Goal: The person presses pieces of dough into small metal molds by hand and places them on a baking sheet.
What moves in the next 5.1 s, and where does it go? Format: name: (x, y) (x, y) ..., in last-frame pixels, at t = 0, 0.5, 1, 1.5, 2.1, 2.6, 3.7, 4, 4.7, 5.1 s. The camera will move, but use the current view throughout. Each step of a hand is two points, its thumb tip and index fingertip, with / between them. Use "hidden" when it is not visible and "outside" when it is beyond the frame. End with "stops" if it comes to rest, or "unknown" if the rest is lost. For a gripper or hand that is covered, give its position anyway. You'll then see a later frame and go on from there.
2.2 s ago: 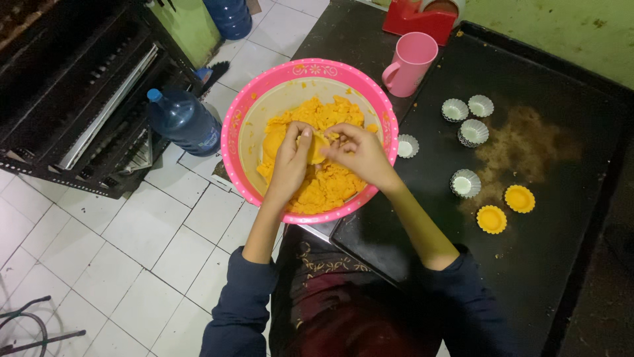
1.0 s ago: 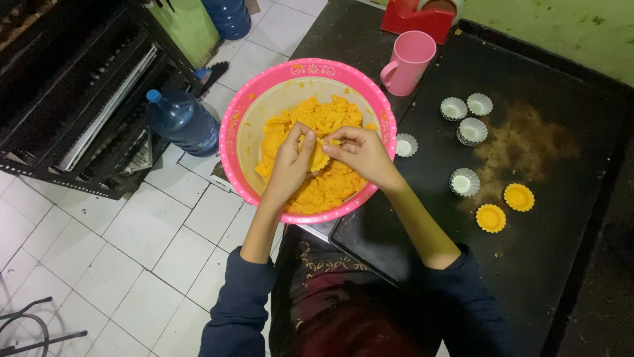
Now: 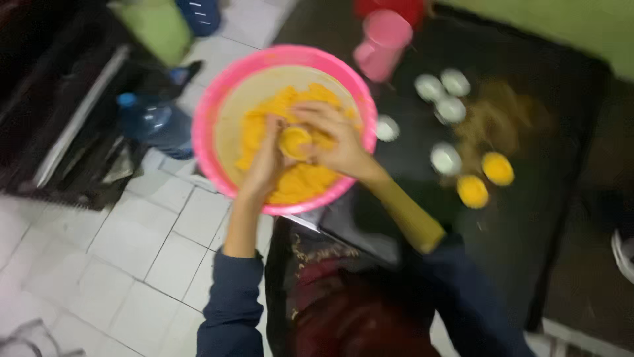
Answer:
fluted metal mold lined with dough: (295, 142) (483, 114) (504, 141) stops
fluted silver metal mold: (446, 159) (446, 159) (446, 159) (437, 159) (454, 149) (316, 129) (276, 132) stops
left hand: (268, 117)/(287, 121) (276, 123)/(306, 121) (256, 119)/(288, 113) (256, 117)/(289, 113) (262, 118)/(297, 116) (266, 112)/(308, 115) (255, 114)/(277, 113) stops
right hand: (295, 145)/(287, 114) (462, 120)/(477, 87) (444, 154)/(453, 132) (421, 169)/(430, 145) (466, 134)/(453, 129) (307, 131)/(299, 106) (327, 146)/(317, 127) (313, 164)/(306, 142) (315, 172)/(307, 146) (326, 159)/(310, 145)

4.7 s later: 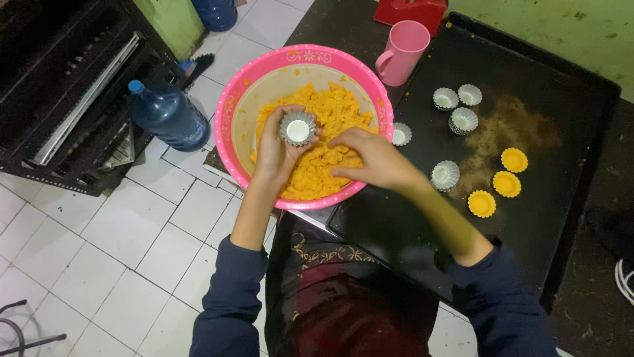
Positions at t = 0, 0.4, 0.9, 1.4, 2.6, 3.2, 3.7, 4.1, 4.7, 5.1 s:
fluted silver metal mold: (298, 129) (297, 130) (310, 133) (304, 125) (320, 124) (320, 124) (318, 120) (329, 83) (334, 93) (335, 98)
piece of orange dough: hidden (347, 155) (328, 121) hidden (320, 120) (320, 121) (318, 118) (329, 80) (334, 90) (335, 95)
left hand: (279, 109)/(301, 109) (280, 109)/(302, 109) (294, 113)/(318, 116) (290, 110)/(311, 106) (315, 120)/(311, 116) (321, 123)/(311, 107) (317, 117)/(313, 99) (319, 81)/(327, 68) (329, 88)/(332, 73) (323, 90)/(331, 79)
right hand: (335, 170)/(329, 145) (345, 159)/(330, 145) (316, 141)/(325, 107) (306, 148)/(290, 142) (323, 122)/(322, 111) (328, 116)/(323, 110) (325, 115)/(327, 110) (326, 84)/(326, 76) (331, 90)/(339, 87) (332, 92)/(344, 91)

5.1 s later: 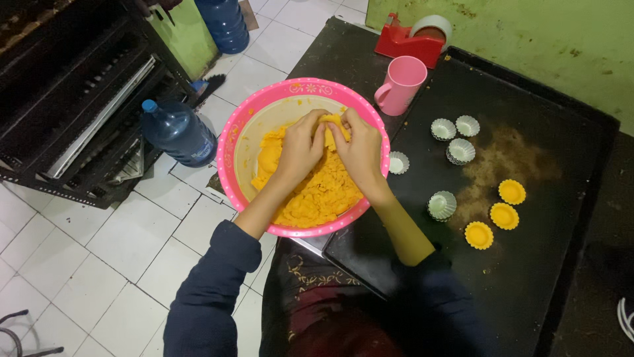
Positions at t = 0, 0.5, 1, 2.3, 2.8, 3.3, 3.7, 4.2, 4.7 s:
left hand: (321, 124)/(329, 114) (323, 129)/(330, 110) (318, 130)/(322, 111) (320, 132)/(324, 98) (319, 135)/(318, 96) (320, 134)/(319, 94) (322, 132)/(323, 87) (319, 130)/(322, 87) (322, 133)/(327, 90)

